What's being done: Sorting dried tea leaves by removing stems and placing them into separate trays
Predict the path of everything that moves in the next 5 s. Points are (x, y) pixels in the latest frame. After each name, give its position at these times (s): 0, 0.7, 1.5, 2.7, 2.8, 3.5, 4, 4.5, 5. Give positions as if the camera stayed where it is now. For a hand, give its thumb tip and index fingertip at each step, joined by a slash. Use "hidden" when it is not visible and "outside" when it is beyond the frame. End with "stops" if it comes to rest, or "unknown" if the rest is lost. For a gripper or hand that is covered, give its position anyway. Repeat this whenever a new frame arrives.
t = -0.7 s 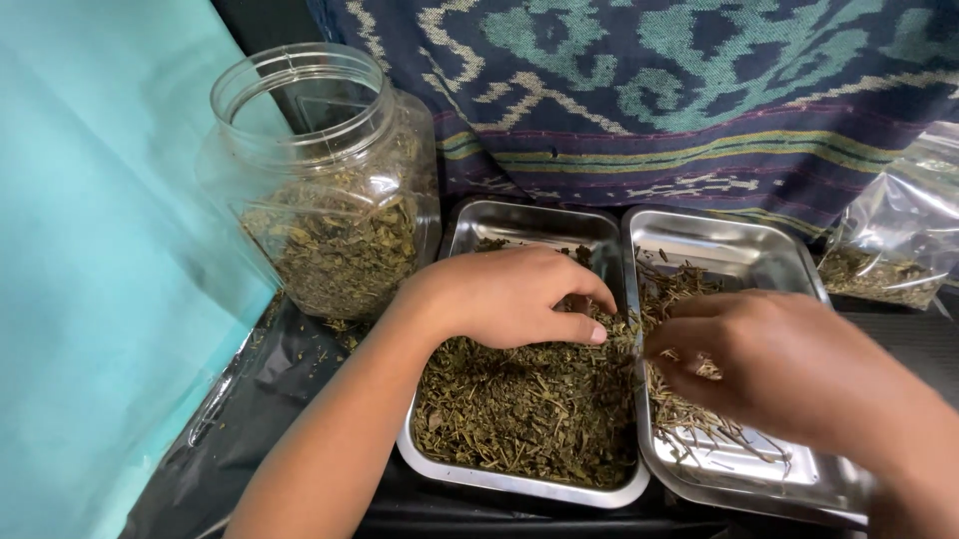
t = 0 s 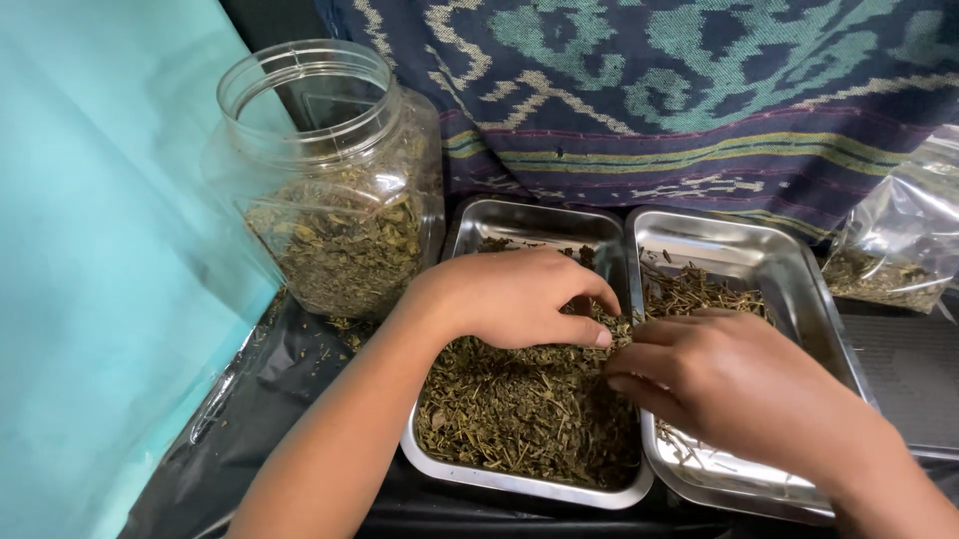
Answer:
left hand: (611, 341)/(617, 314) (586, 316)/(585, 283) (556, 301)/(556, 285) (560, 311)/(550, 307) (559, 312)/(551, 305) (555, 300)/(552, 281) (558, 305)/(553, 286) (555, 301)/(550, 277) (552, 302)/(551, 276)
right hand: (617, 391)/(618, 380) (677, 367)/(667, 311) (623, 406)/(603, 349) (554, 401)/(560, 397) (580, 387)/(579, 381) (570, 309)/(575, 297) (571, 302)/(572, 288) (571, 303)/(574, 296) (645, 317)/(623, 303)

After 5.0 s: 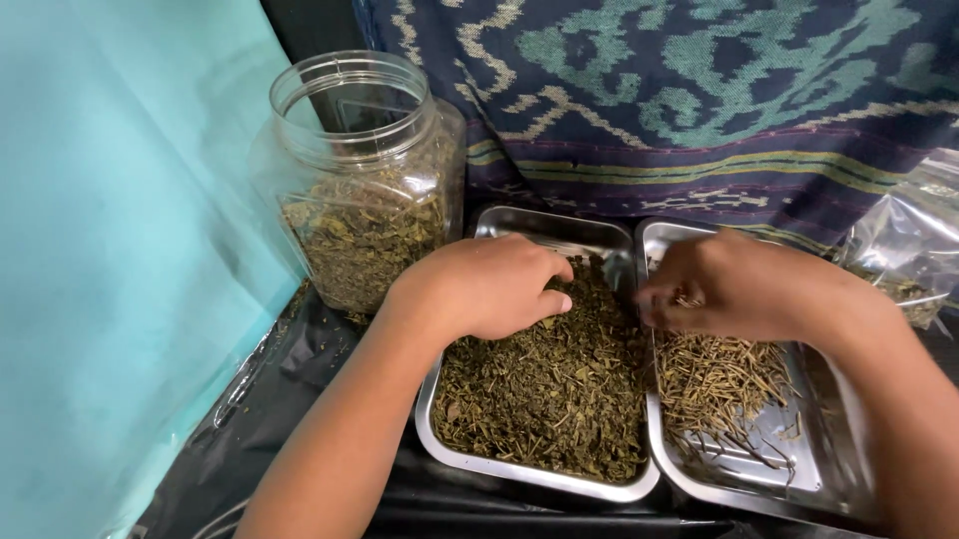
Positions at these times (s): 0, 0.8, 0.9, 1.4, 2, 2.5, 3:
left hand: (569, 301)/(566, 279) (555, 274)/(531, 307) (547, 279)/(507, 318) (550, 281)/(507, 315) (517, 299)/(497, 315) (519, 282)/(503, 300) (512, 275)/(505, 294)
right hand: (654, 321)/(633, 307) (550, 274)/(548, 277) (552, 274)/(550, 277) (598, 300)/(565, 309) (546, 344)/(552, 333) (541, 332)/(540, 309) (523, 330)/(522, 309)

